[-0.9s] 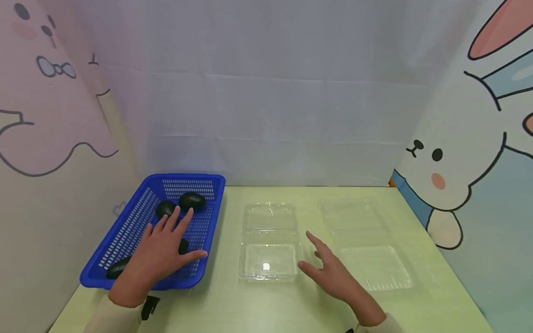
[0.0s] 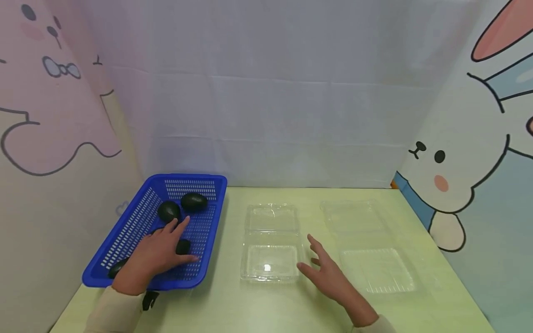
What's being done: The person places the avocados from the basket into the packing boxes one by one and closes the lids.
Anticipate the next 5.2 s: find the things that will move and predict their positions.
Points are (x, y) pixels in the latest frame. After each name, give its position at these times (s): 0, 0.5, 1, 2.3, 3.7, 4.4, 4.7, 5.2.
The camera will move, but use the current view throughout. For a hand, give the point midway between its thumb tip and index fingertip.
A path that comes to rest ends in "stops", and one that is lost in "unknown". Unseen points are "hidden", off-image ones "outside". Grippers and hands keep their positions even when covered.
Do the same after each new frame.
dark green avocado: (182, 247) (182, 247) (180, 248) (182, 240) (222, 233) (251, 241) (259, 245) (264, 248)
left hand: (192, 240) (188, 245) (183, 252) (184, 242) (224, 233) (253, 242) (260, 246) (265, 250)

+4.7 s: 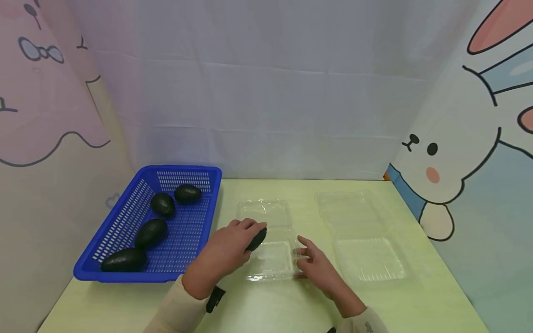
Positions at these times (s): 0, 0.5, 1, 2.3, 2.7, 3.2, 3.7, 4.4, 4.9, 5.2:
dark green avocado: (256, 239) (260, 241) (261, 244) (261, 245) (261, 246) (261, 246) (260, 248) (255, 251) stops
left hand: (257, 239) (261, 243) (262, 245) (262, 245) (261, 246) (261, 248) (264, 248) (260, 239) (247, 231) (234, 222)

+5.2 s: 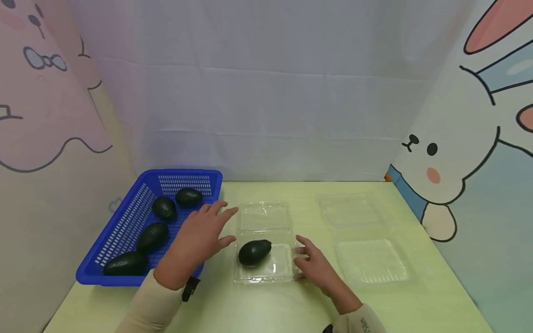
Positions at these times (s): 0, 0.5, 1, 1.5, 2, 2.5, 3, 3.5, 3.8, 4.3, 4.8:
left hand: (234, 224) (217, 218) (206, 207) (197, 197) (195, 191) (195, 191) (197, 194) (196, 199) (196, 201) stops

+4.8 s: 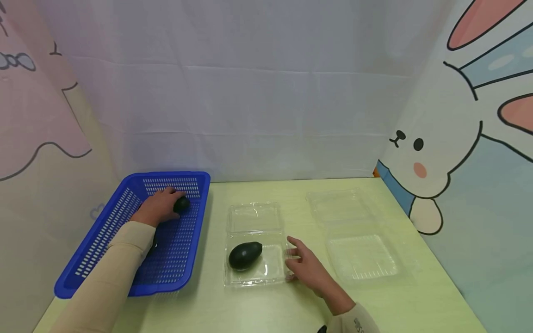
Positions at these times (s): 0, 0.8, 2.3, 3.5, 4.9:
dark green avocado: (180, 203) (180, 203) (188, 196) (239, 218) (266, 258)
left hand: (180, 206) (178, 204) (190, 197) (240, 219) (265, 258)

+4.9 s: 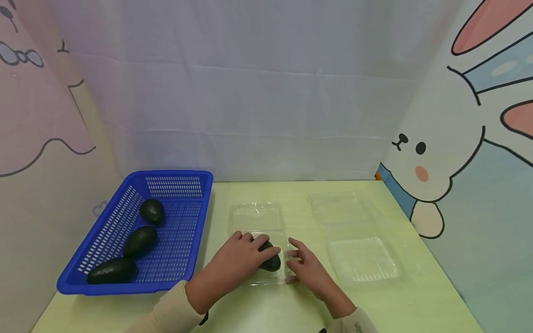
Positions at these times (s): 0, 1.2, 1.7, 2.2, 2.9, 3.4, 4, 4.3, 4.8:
left hand: (266, 257) (261, 265) (260, 266) (259, 260) (256, 242) (244, 230) (239, 225) stops
right hand: (287, 250) (286, 251) (286, 251) (285, 252) (287, 248) (290, 229) (287, 217) stops

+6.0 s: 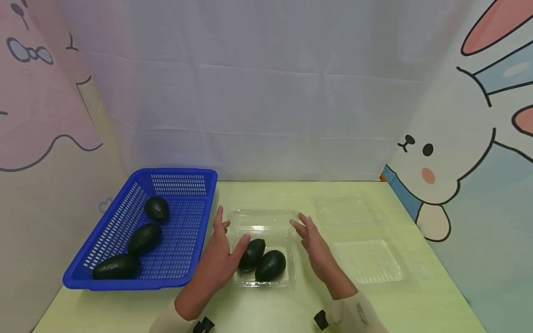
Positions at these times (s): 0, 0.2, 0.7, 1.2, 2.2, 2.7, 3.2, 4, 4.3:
clear plastic clamshell box: (262, 248) (262, 253) (263, 258) stops
left hand: (233, 221) (231, 224) (230, 233) (230, 240) (225, 247) (227, 257) (227, 264) stops
right hand: (302, 216) (303, 220) (296, 228) (290, 241) (289, 249) (290, 249) (289, 250) (294, 254) (296, 261)

